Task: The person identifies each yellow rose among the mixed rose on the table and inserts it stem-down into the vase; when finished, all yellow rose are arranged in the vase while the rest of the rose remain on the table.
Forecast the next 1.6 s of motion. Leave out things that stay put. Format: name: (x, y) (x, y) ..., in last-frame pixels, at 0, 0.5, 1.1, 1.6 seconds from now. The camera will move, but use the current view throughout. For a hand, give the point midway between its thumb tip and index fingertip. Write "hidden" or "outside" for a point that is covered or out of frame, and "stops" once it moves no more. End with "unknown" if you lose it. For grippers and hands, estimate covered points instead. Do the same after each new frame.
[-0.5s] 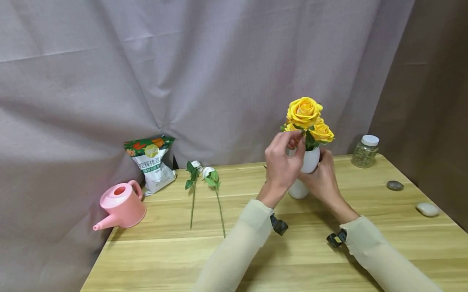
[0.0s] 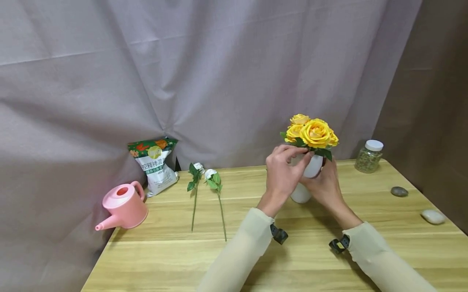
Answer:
yellow rose: (316, 134) (316, 136) (311, 142) (309, 144)

